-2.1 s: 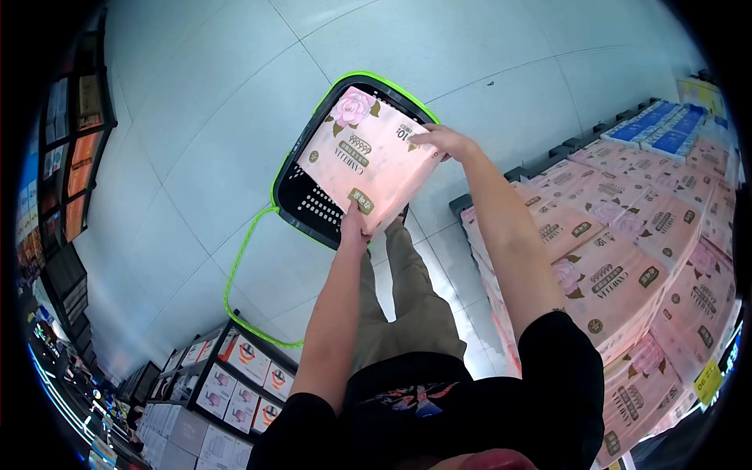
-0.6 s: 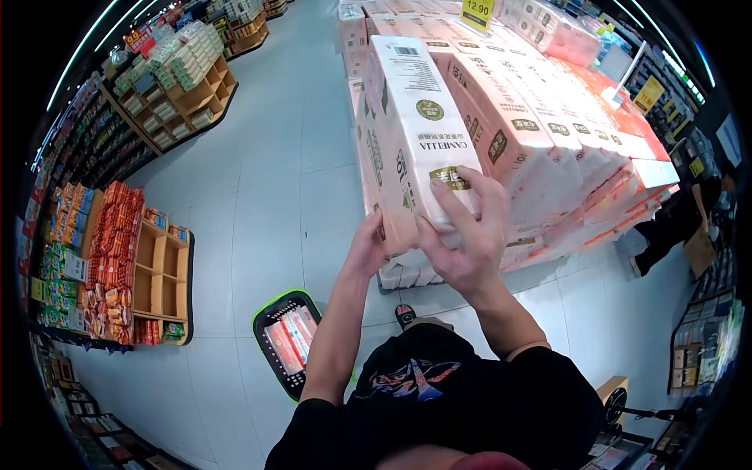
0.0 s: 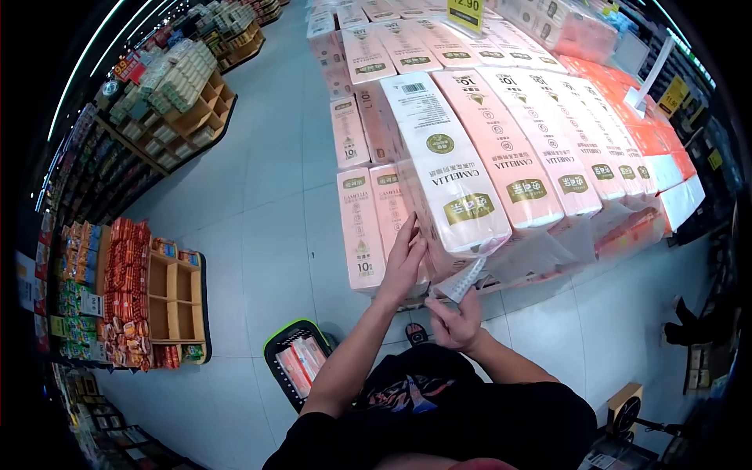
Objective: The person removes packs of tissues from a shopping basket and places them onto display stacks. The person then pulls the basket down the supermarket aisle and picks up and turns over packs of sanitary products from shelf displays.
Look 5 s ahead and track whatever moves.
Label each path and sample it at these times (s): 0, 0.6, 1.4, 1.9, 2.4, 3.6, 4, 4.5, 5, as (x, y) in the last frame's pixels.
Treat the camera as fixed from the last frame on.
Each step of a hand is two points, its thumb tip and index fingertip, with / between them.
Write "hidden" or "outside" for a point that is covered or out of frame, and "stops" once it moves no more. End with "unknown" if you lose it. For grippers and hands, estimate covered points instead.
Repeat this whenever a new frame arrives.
pink Camellia tissue pack: (437, 170) (443, 174) (354, 248) stops
pink Camellia tissue pack: (315, 356) (315, 356) (315, 356) (315, 356) (319, 365) (367, 260) (388, 209) (384, 184) (406, 152)
left hand: (423, 236)/(413, 211) (383, 292)/(375, 271) (335, 424)/(332, 419) (324, 424)/(328, 421) (352, 412)/(356, 410) (312, 318)/(327, 298) (368, 290)/(380, 265) (359, 269)/(367, 253) (357, 388)/(359, 389)
right hand: (440, 306)/(430, 296) (426, 302)/(417, 295) (315, 421)/(305, 417) (304, 376)/(302, 370) (306, 370)/(318, 370) (341, 389)/(347, 382) (399, 332)/(396, 316) (412, 319)/(414, 311) (383, 382)/(382, 374)

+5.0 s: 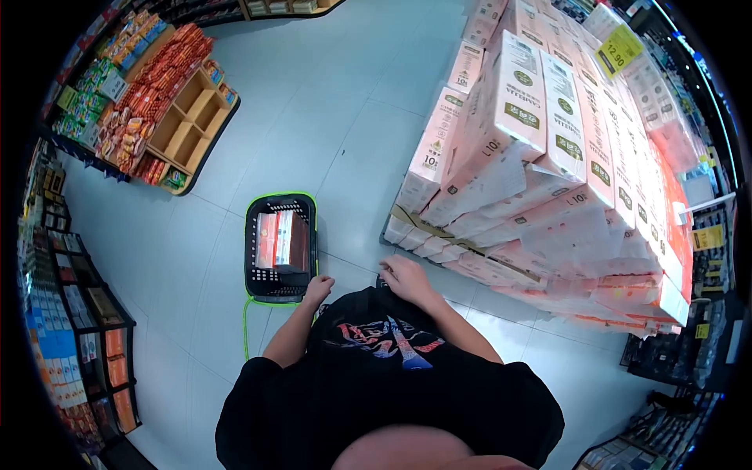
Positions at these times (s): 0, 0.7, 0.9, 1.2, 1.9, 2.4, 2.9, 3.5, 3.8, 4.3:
black shopping basket with green handle: (281, 248) (281, 248) (281, 248) (281, 248) (277, 252) (283, 249) (299, 265) (312, 309) (331, 335) (358, 357)
left hand: (332, 277)/(332, 280) (301, 322)/(306, 323) (298, 333)/(302, 334) (303, 350)/(306, 352) (323, 367)/(326, 373) (319, 363)/(314, 368) (342, 375)/(328, 374) (380, 410)/(378, 406) (407, 428)/(410, 417) (443, 419)/(441, 414)
right hand: (384, 271)/(385, 264) (321, 311)/(317, 300) (319, 314)/(314, 303) (325, 320)/(324, 309) (347, 323)/(346, 314) (394, 318)/(393, 309) (461, 332)/(462, 333) (456, 406)/(455, 405) (463, 420)/(463, 417) (487, 461)/(484, 460)

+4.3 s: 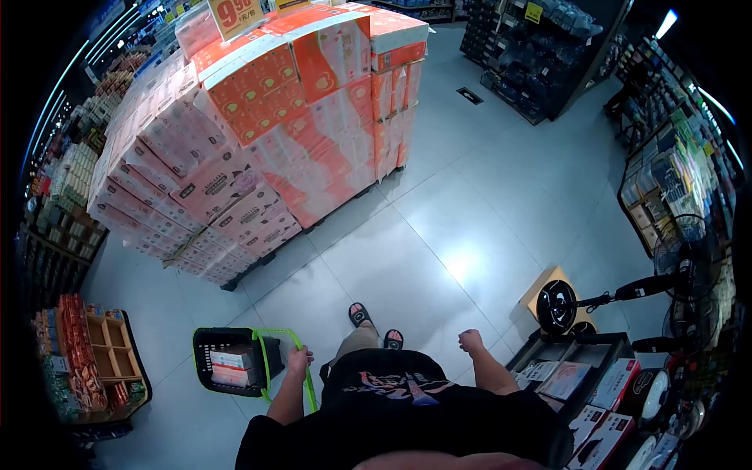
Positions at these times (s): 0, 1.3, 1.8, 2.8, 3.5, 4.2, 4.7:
black shopping basket with green handle: (236, 362) (327, 297) (391, 255) (418, 199) (435, 160) (444, 148) (458, 134)
left hand: (306, 345)/(305, 342) (409, 227)/(407, 229) (458, 185)/(456, 186) (455, 134)/(456, 138) (471, 107)/(469, 112) (489, 95)/(488, 99) (499, 86)/(500, 90)
right hand: (457, 334)/(456, 335) (533, 249)/(530, 250) (547, 164)/(545, 166) (504, 107)/(503, 111) (456, 68)/(456, 71) (433, 61)/(433, 65) (424, 62)/(424, 65)

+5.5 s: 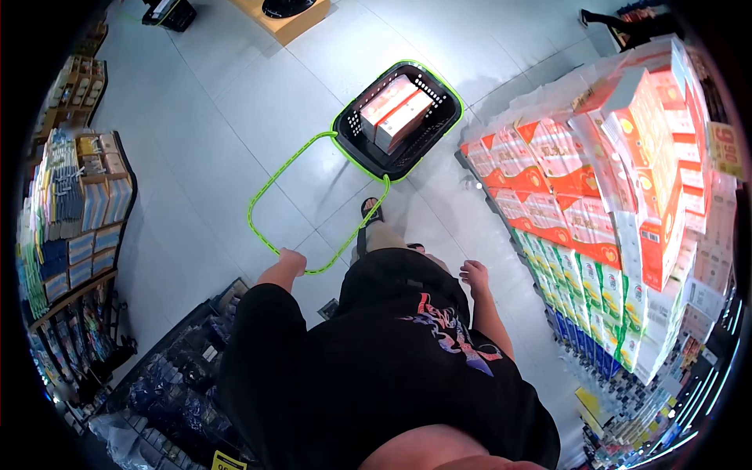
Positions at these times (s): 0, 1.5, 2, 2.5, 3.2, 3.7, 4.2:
black shopping basket with green handle: (396, 121) (344, 68) stops
orange tissue multipack with hearts: (403, 120) (409, 113) (405, 110) (406, 108) (531, 125) (532, 140) (596, 159)
left hand: (295, 268)/(295, 265) (408, 295)/(409, 298) (401, 290)/(400, 289) (353, 193)/(344, 187) (418, 117)/(443, 105) (416, 81)/(454, 73) (561, 37)/(576, 62)
right hand: (465, 259)/(463, 259) (413, 119)/(399, 111) (411, 118)/(393, 107) (450, 83)/(454, 64) (625, 203)/(628, 166) (510, 318)/(578, 280) (565, 291)/(609, 304)

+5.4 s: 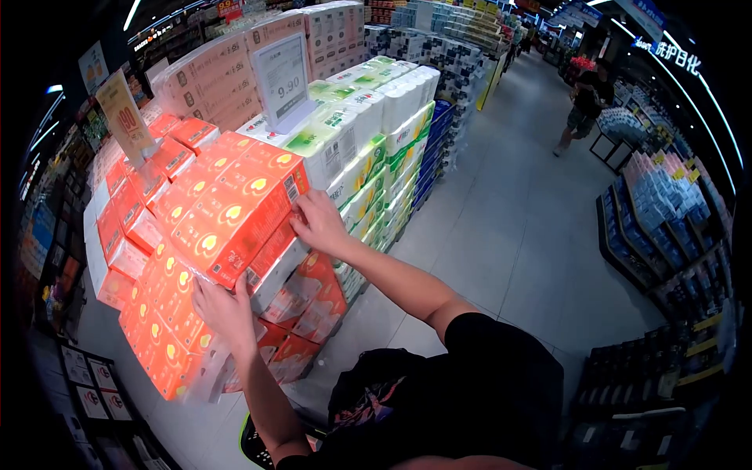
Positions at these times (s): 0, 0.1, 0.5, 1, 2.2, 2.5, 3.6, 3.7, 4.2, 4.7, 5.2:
orange tissue multipack with hearts: (235, 206) (237, 206) (244, 202) (239, 168) stops
orange tissue multipack with hearts: (294, 409) (294, 409) (294, 409) (294, 409) (294, 409) (294, 409) (300, 428) (300, 429) (268, 463) (171, 402) (189, 307)
left hand: (240, 273)/(198, 264) (242, 274)/(203, 266) (239, 273)/(204, 271) (243, 303)/(215, 296) outside outside (305, 445)/(311, 439) (303, 448)/(309, 442) outside (259, 445)/(227, 438) (185, 389)/(179, 379)
right hand: (297, 217)/(301, 205) (295, 220)/(299, 208) (289, 218)/(295, 214) (271, 280)/(275, 281) (337, 466)/(328, 462) (298, 459)/(294, 456) (274, 427)/(271, 418) (271, 428)/(269, 419) (236, 433)/(234, 430) (242, 439)/(207, 407) (228, 267)/(217, 265)

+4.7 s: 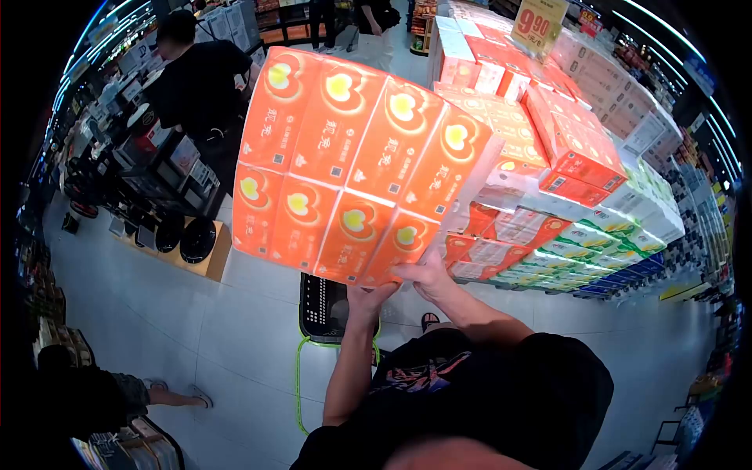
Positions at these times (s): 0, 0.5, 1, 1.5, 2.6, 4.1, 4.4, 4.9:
black shopping basket with green handle: (329, 308) (329, 308) (329, 308) (329, 308) (329, 308) (359, 306) (349, 309) (341, 303)
orange tissue multipack with hearts: (358, 168) (469, 154) (495, 120) (491, 115) (500, 113) stops
left hand: (390, 282)/(363, 243) (418, 187)/(408, 173) (481, 134)/(459, 120) (475, 128)/(456, 119) (382, 395)/(374, 396) (389, 422)/(384, 412) (361, 431)/(357, 422) (332, 418)/(330, 407)
right hand: (395, 265)/(403, 215) (541, 187)/(526, 172) (555, 184)/(563, 171) (538, 177)/(544, 158) (456, 317)/(448, 303) (445, 437)/(445, 425) (370, 439)/(369, 425) (354, 418)/(351, 405)

